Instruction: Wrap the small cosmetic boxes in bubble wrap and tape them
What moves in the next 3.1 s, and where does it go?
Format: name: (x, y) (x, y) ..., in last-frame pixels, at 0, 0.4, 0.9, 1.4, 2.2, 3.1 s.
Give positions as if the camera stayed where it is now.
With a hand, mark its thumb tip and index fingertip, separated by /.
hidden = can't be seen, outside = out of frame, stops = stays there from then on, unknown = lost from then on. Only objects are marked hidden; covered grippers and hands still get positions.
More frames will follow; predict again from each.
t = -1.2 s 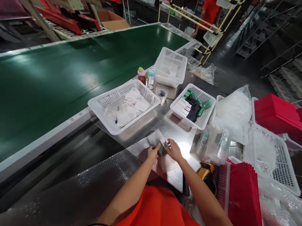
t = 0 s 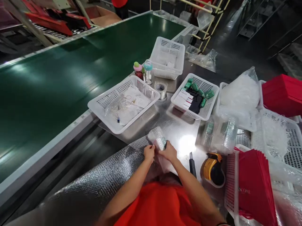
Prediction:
bubble-wrapped bundle of cosmetic boxes: (161, 147) (171, 143) (163, 144) (172, 140) stops
long bubble wrap sheet: hidden (116, 179) (116, 179) (116, 179) (116, 171) (126, 164)
black utility knife: (193, 167) (193, 167) (193, 167) (193, 167) (154, 145) (197, 167)
right hand: (160, 150)/(165, 143) (169, 145)/(175, 135) (163, 150)/(162, 140) (175, 150)/(180, 140) (160, 147)/(157, 138) (191, 164)/(194, 156)

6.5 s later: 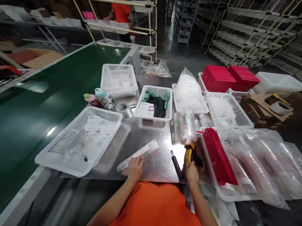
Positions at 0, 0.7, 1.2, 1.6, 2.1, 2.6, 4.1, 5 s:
bubble-wrapped bundle of cosmetic boxes: (139, 156) (138, 155) (138, 155) (139, 155) (139, 156) (139, 156) (149, 155) (206, 116)
yellow and black tape dispenser: hidden (143, 158) (145, 161) (151, 173) (152, 173) (154, 181) (190, 173) (193, 162)
left hand: (139, 161)/(142, 154) (136, 161)/(140, 158) (135, 160)/(135, 150) (138, 164)/(141, 146) (152, 154)/(144, 143) (150, 153)/(144, 145) (148, 150)/(148, 153) (173, 133)/(172, 132)

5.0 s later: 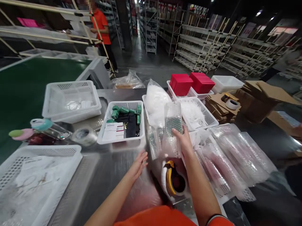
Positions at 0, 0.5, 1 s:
bubble-wrapped bundle of cosmetic boxes: (173, 129) (162, 133) (166, 133)
left hand: (146, 153)/(146, 150) (159, 134)/(157, 133) (148, 145)/(149, 146)
right hand: (171, 130)/(176, 125) (166, 128)/(168, 128) (145, 161)/(142, 155)

